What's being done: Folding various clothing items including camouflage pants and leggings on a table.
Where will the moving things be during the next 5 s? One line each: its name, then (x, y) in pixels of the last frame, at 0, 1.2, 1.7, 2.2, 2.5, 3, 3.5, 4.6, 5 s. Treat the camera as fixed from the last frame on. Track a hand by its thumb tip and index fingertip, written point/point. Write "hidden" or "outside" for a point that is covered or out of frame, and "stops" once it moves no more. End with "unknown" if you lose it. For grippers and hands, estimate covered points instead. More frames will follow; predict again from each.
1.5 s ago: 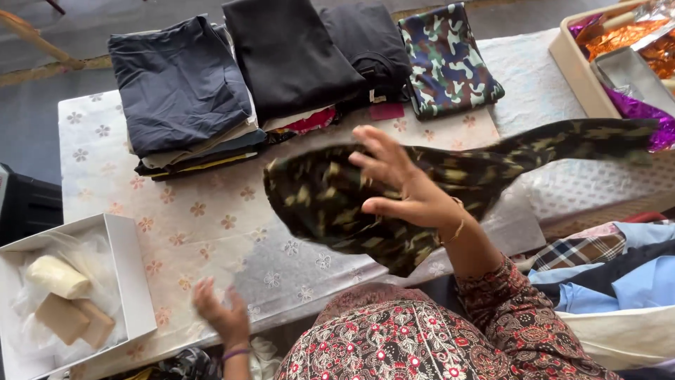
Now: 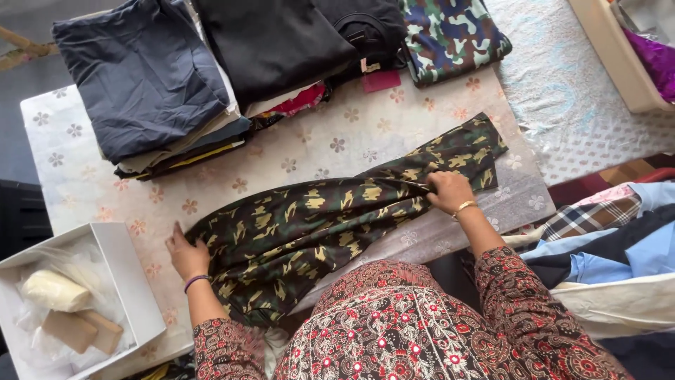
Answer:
green camouflage pants: (337, 216) (309, 181) (293, 193) (298, 206) (300, 200) (312, 198) (315, 193) (292, 192) (288, 209)
left hand: (194, 238)/(176, 226) (280, 260)/(265, 241) (199, 294)/(168, 303) (183, 305)/(174, 296) (269, 245)/(263, 228) (295, 241)/(281, 213) (296, 240)/(282, 213) (285, 266)/(265, 241) (220, 304)/(190, 288)
right hand: (429, 194)/(432, 186) (469, 135)/(485, 124) (505, 155)/(513, 155) (485, 173)/(497, 165) (468, 159)/(481, 157) (378, 198)/(384, 177) (447, 171)/(464, 152) (337, 241)/(332, 216) (427, 186)/(441, 167)

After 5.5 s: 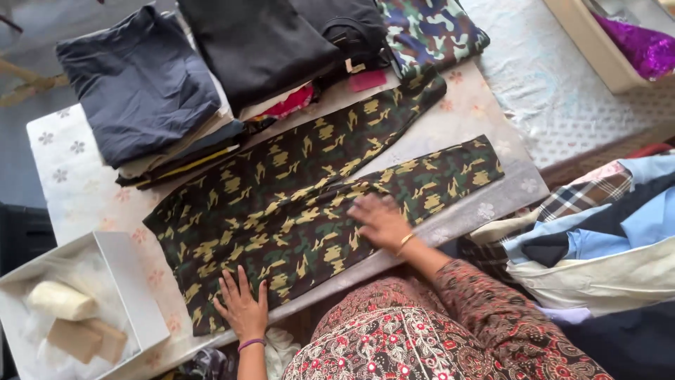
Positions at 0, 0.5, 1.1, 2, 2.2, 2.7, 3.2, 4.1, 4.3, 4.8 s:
green camouflage pants: (311, 206) (323, 197) (326, 200) (333, 223) (336, 224) (341, 229) (330, 198) (332, 193) (330, 189) (328, 195)
left hand: (264, 282)/(238, 265) (194, 233)/(168, 221) (172, 219)/(169, 211) (206, 314)/(171, 311) (214, 323)/(185, 317) (206, 283)/(189, 294) (171, 257)/(144, 264) (340, 234)/(337, 231) (337, 232)/(326, 206) (339, 234)/(324, 203)
right hand: (361, 229)/(352, 209) (429, 135)/(428, 125) (411, 111)/(407, 107) (480, 168)/(509, 155) (498, 167)/(511, 157) (480, 163)/(493, 156) (488, 131)/(500, 122) (395, 201)/(391, 196) (371, 207)/(365, 193) (461, 153)/(483, 134)

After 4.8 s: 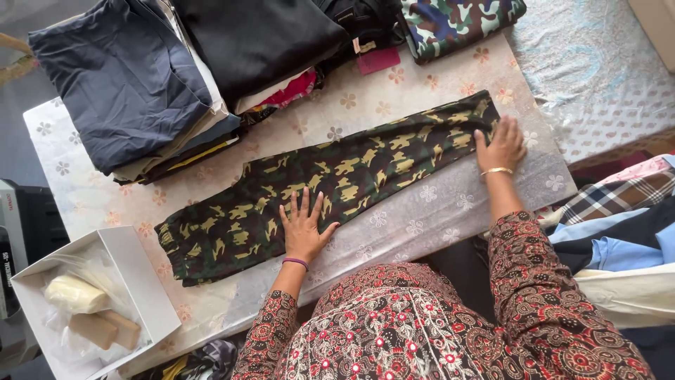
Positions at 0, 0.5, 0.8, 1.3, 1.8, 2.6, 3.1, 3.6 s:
green camouflage pants: (327, 182) (302, 194) (281, 209) (281, 208) (367, 180) (330, 191) (358, 199) (347, 197)
left hand: (338, 223)/(321, 192) (292, 203)/(300, 188) (283, 209)/(281, 200) (283, 220)/(271, 201) (292, 214)/(289, 202) (293, 214)/(277, 208) (306, 200)/(301, 197) (306, 201)/(305, 200)
right hand: (473, 133)/(499, 110) (371, 167)/(378, 139) (331, 224)/(325, 196) (368, 176)/(370, 161) (433, 137)/(429, 115) (368, 171)/(382, 145) (407, 206)/(406, 197) (375, 182)/(380, 161)

